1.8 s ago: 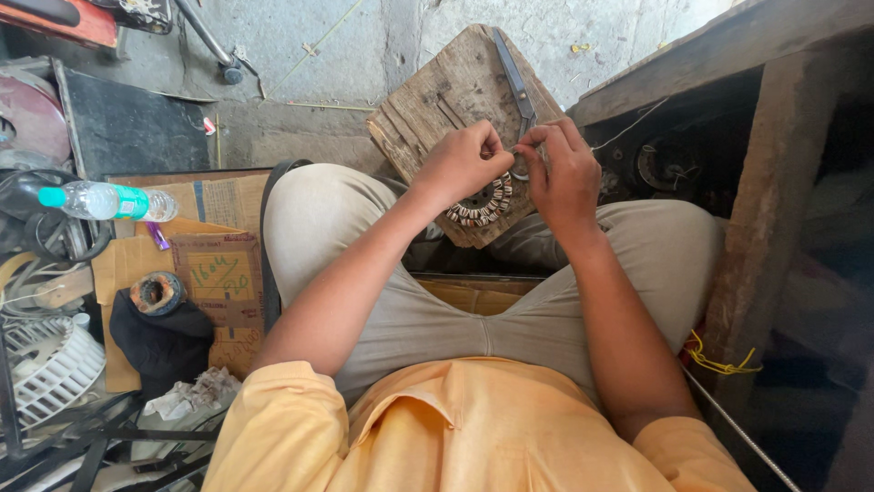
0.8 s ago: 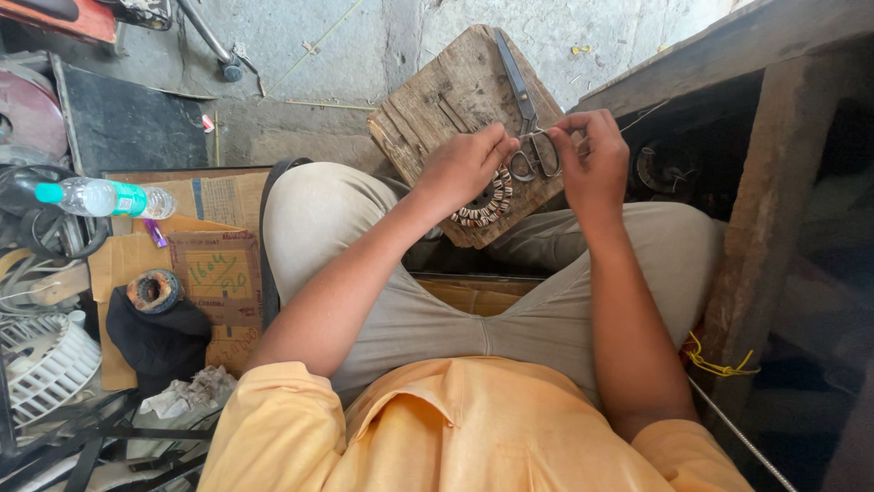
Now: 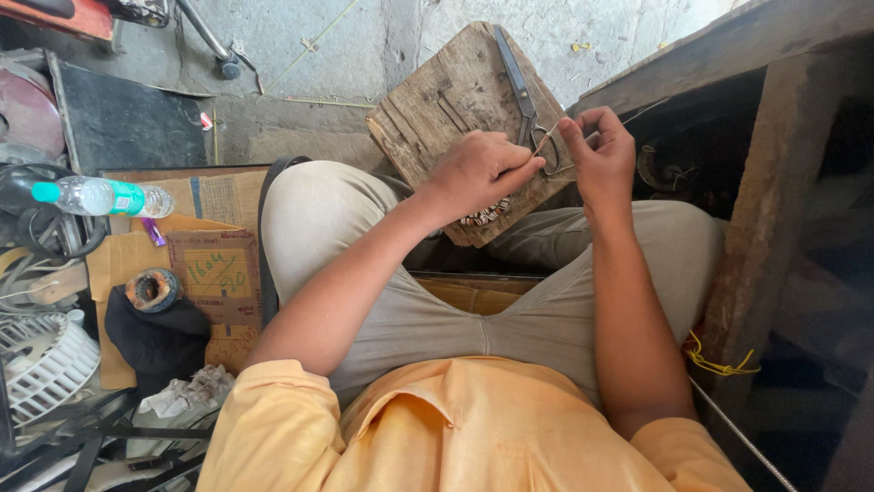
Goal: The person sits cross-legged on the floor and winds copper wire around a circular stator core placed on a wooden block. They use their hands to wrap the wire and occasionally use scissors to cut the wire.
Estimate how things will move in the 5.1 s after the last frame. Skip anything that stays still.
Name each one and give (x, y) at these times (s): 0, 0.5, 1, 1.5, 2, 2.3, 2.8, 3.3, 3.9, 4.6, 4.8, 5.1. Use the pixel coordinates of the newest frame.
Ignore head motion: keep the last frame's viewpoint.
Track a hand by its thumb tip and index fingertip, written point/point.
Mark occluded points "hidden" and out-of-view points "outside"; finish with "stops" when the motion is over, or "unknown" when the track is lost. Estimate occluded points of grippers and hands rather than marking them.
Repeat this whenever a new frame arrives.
thin white binding thread: (546, 138) (534, 125) (531, 139) (507, 139) (509, 144) (511, 140) (513, 141) (508, 147) stops
left hand: (541, 165)/(503, 176) (495, 122)/(456, 146) (496, 129)/(463, 161) (507, 133)/(485, 158) (495, 121)/(472, 153) (494, 120)/(477, 143) (515, 128)/(484, 152) (506, 122)/(492, 155) (499, 128)/(488, 151) (498, 111)/(479, 157) (507, 122)/(473, 173) (497, 118)/(501, 130)
right hand: (562, 118)/(571, 131) (560, 121)/(571, 129) (544, 130)/(564, 126) (512, 144)/(513, 128) (517, 141)/(525, 132) (519, 141)/(525, 131) (516, 144)/(526, 145) (508, 151)/(518, 150) (503, 154)/(517, 159) (508, 154)/(523, 157) (503, 157)/(517, 159) (505, 156)/(508, 148)

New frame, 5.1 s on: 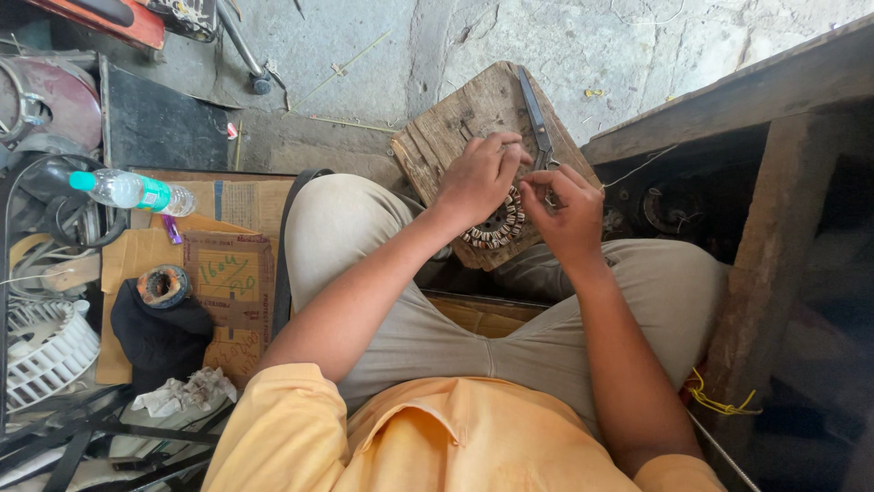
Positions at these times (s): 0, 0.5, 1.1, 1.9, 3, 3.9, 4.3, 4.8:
thin white binding thread: (520, 179) (528, 169) (530, 171) (537, 187) (533, 190) (536, 181) (529, 186) (531, 189)
left hand: (518, 149)/(520, 161) (514, 146)/(519, 124) (532, 159)/(533, 148) (536, 163)/(545, 153) (534, 163)/(547, 143) (542, 169)/(554, 153) (533, 147)/(549, 132) (537, 158)/(550, 152)
right hand: (524, 185)/(527, 178) (533, 180)/(534, 163) (536, 177)/(539, 164) (552, 169)/(545, 168) (545, 172)/(537, 170) (543, 174)/(537, 184) (540, 176)/(541, 186) (538, 177)/(530, 178)

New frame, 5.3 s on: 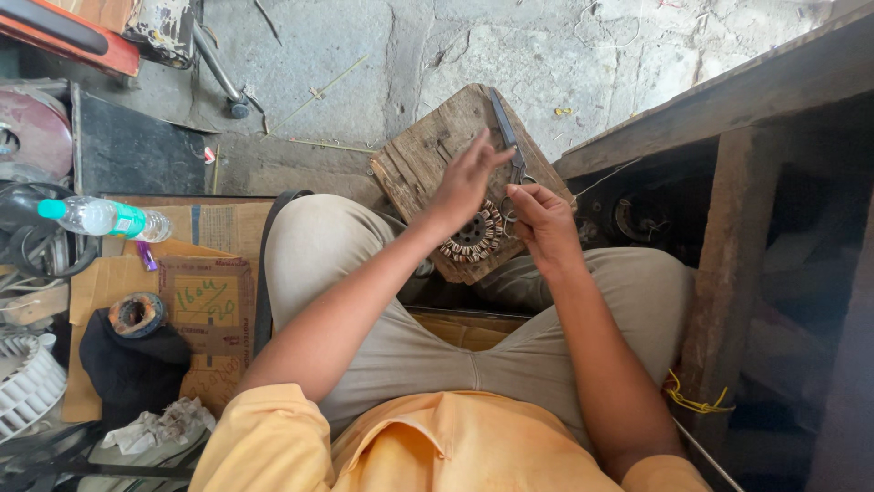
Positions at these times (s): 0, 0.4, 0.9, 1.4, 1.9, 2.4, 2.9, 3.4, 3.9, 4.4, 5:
thin white binding thread: (507, 209) (504, 201) (503, 198) (502, 195) (498, 195) (495, 196) (495, 196) (494, 198) (520, 204) (510, 205) (509, 208)
left hand: (490, 145)/(507, 137) (497, 153)/(511, 154) (502, 162)/(499, 140) (503, 164)/(498, 143) (500, 159)/(501, 143) (489, 157)/(510, 167) (487, 156)/(510, 164) (476, 144)/(507, 166) (506, 184)/(487, 162) (515, 169)/(523, 169) (510, 161)/(527, 156)
right hand: (515, 191)/(514, 197) (513, 192)/(513, 201) (515, 194)/(513, 202) (513, 193)/(507, 193) (509, 194)/(505, 202) (507, 193)/(505, 202) (507, 194)/(504, 200) (510, 193)/(508, 200) (538, 180)/(535, 181) (522, 187)/(518, 192) (522, 190)/(519, 196)

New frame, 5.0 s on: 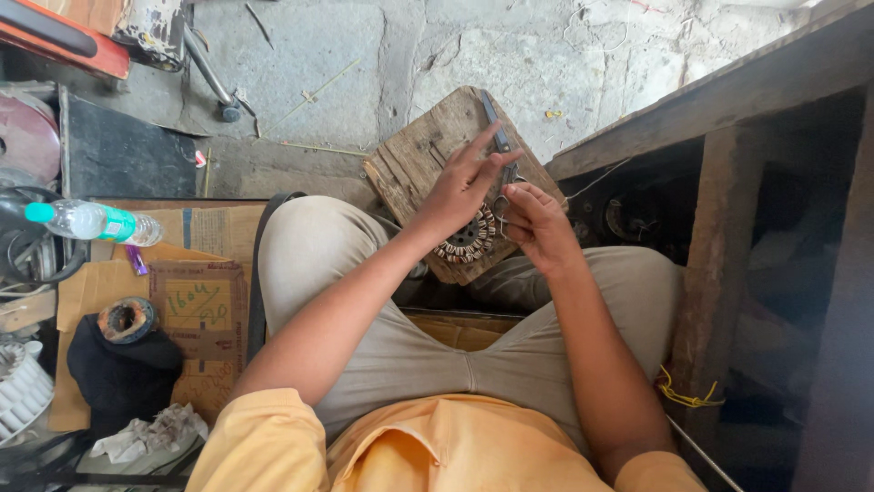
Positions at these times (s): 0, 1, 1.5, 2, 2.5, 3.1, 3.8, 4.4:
round stator core with copper windings: (464, 231) (464, 231) (468, 219) (469, 217) (465, 212) (462, 208) stops
thin white binding thread: (501, 208) (498, 197) (521, 174) (507, 202) (506, 212) (497, 217) (496, 214) (491, 220)
left hand: (502, 161)/(519, 155) (470, 132)/(501, 123) (496, 251)/(471, 173) (489, 241)/(468, 169) (467, 249)/(480, 182) (453, 207)/(473, 174) (457, 203)/(463, 204) (461, 205)/(464, 207)
right hand: (514, 189)/(511, 196) (513, 191)/(518, 203) (531, 181)/(537, 178) (509, 203)/(517, 198) (510, 210)/(517, 206) (502, 224)/(508, 216) (501, 223)/(506, 216) (491, 227)/(497, 220)

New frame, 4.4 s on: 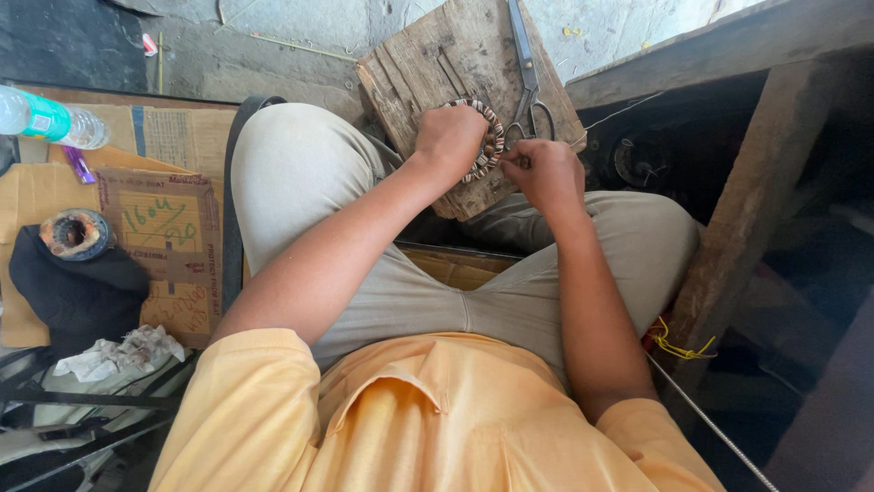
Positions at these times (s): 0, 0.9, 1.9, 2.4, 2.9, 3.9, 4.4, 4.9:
left hand: (467, 138)/(470, 141) (460, 142)/(447, 133) (210, 57)/(205, 48) (316, 99)/(316, 88) (317, 78)/(315, 79) (349, 142)/(354, 142) (346, 155)/(356, 148) (345, 160)/(358, 147)
right hand: (501, 167)/(508, 159) (506, 170)/(513, 159) (502, 167)/(514, 162) (501, 167)/(512, 163) (532, 110)/(541, 112) (647, 138)/(647, 140) (621, 108)/(607, 116) (585, 60)/(577, 62)

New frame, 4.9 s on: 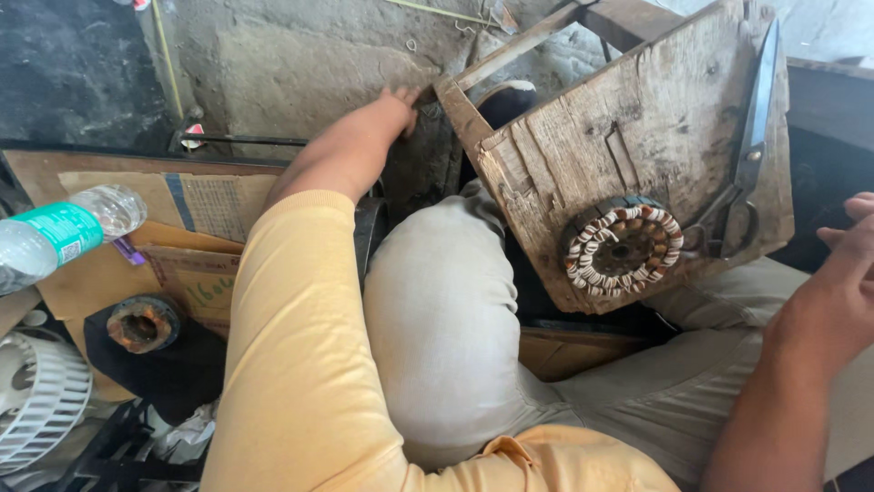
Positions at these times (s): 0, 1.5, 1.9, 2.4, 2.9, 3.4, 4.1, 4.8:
short thin wire piece: hidden hidden hidden (377, 113) (368, 125) (370, 123) (349, 116) outside
left hand: (404, 131)/(418, 107) (424, 65)/(418, 45) (392, 109)/(386, 99) (385, 98)/(395, 86) (399, 89)/(399, 91) (392, 84)/(394, 84) (329, 93)/(310, 99) outside
right hand: (863, 233)/(839, 213) (763, 244)/(778, 241) (677, 324)/(714, 301) (693, 287)/(728, 260) unknown

